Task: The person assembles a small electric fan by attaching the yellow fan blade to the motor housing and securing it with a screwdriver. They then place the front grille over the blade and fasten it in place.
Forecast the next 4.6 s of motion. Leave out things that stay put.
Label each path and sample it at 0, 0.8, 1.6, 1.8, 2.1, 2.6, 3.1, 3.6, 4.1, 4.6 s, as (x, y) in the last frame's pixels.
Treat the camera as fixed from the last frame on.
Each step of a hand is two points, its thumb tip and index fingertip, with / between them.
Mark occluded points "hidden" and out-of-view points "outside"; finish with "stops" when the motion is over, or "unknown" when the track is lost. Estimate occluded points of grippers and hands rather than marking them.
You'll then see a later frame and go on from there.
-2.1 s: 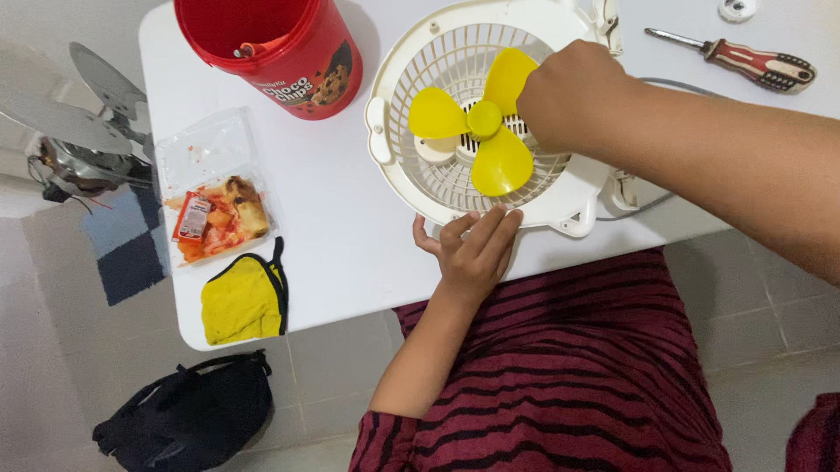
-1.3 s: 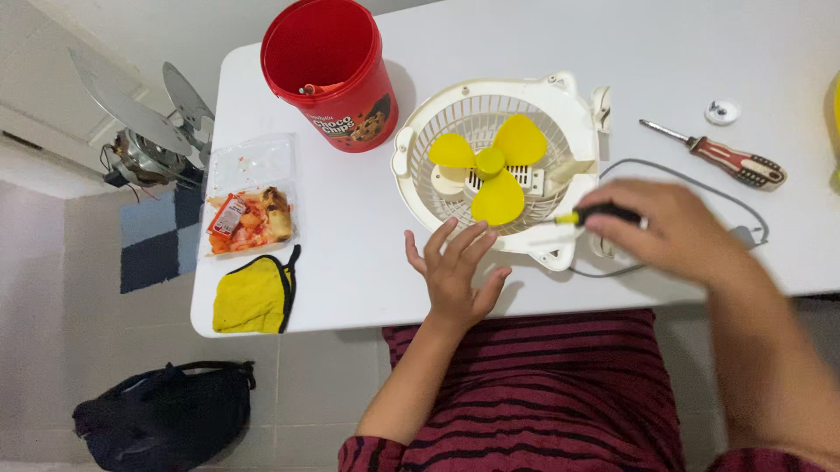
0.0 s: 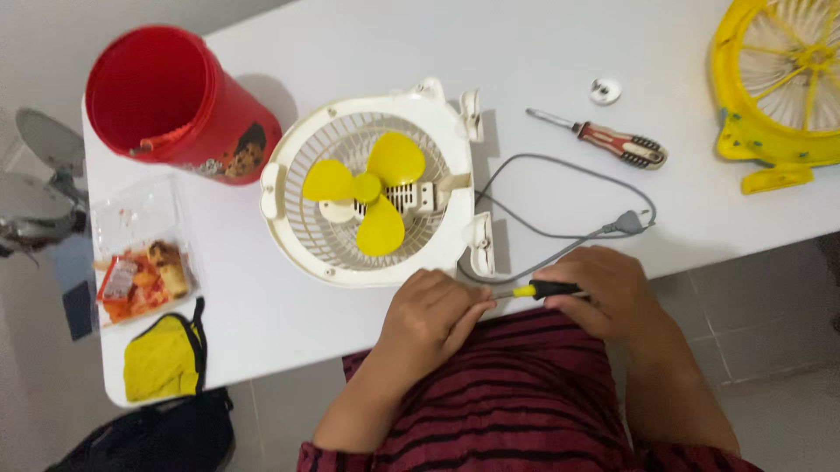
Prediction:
black and yellow screwdriver: (535, 290) (530, 290) (568, 205) stops
left hand: (489, 309)/(482, 301) (467, 304)/(456, 308) (370, 296)/(331, 252) (369, 295)/(334, 254) (371, 296)/(337, 256) stops
right hand: (542, 304)/(540, 278) (551, 275)/(553, 269) (609, 106)/(615, 99) (601, 87)/(609, 85) (604, 88)/(606, 88) (615, 80)/(618, 82) (615, 76)/(628, 83) (627, 75)/(628, 69) (618, 80)/(613, 79) (602, 86)/(604, 82)

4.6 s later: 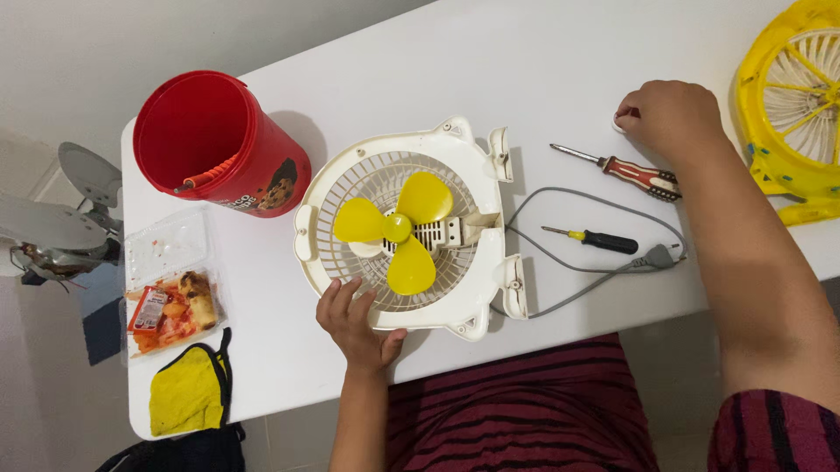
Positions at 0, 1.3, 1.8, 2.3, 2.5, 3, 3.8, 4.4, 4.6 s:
small round white cap: (619, 123) (645, 114) (645, 118) (654, 113) (653, 112) hidden hidden (572, 150) (572, 150)
left hand: (404, 327)/(372, 291) (402, 331)/(371, 292) (404, 326)/(371, 289) (404, 329)/(371, 290) (404, 329)/(370, 290) (412, 319)/(379, 284) (462, 382)/(454, 339) (378, 315)/(362, 255) (366, 295)/(364, 253)
right hand: (623, 123)/(624, 119) (643, 131)/(640, 99) (647, 136)/(642, 105) (644, 135)/(657, 98) (639, 128)/(639, 103) (620, 111)/(618, 115) (448, 268)/(441, 257) (450, 283)/(446, 273) (408, 291)/(401, 290)

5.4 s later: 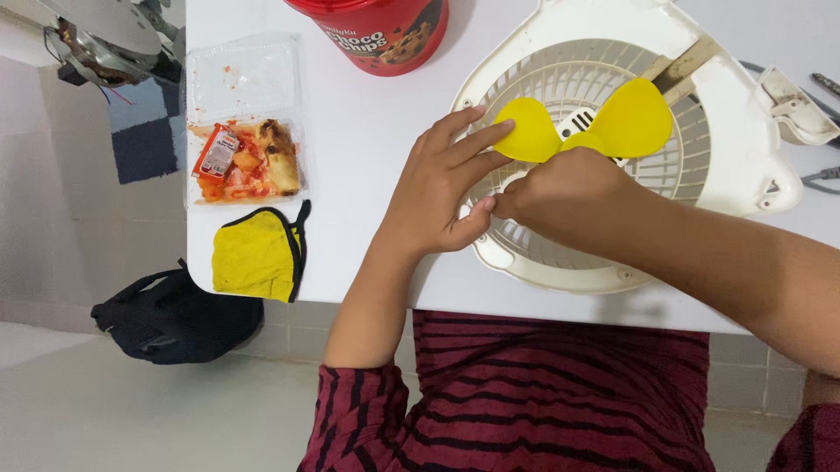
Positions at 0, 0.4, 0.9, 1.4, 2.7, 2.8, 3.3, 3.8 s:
white fan housing with yellow blade: (597, 148) (598, 144) (598, 145) (577, 141) (583, 155) stops
black and yellow screwdriver: (778, 208) (778, 208) (778, 208) hidden (646, 210) (603, 210) (587, 214) (584, 210)
left hand: (491, 206)/(508, 156) (490, 208)/(509, 158) (492, 209)/(511, 156) (493, 213)/(500, 171) (538, 292)/(505, 246) (539, 292)/(506, 246) (540, 293)/(509, 245) (542, 286)/(510, 242)
right hand: (524, 206)/(531, 208) (536, 208)/(538, 211) (541, 206)/(538, 208) (663, 155)/(649, 140) (663, 226)/(691, 185) (613, 231)/(632, 183) (586, 236)/(605, 186) (584, 234)/(599, 188)

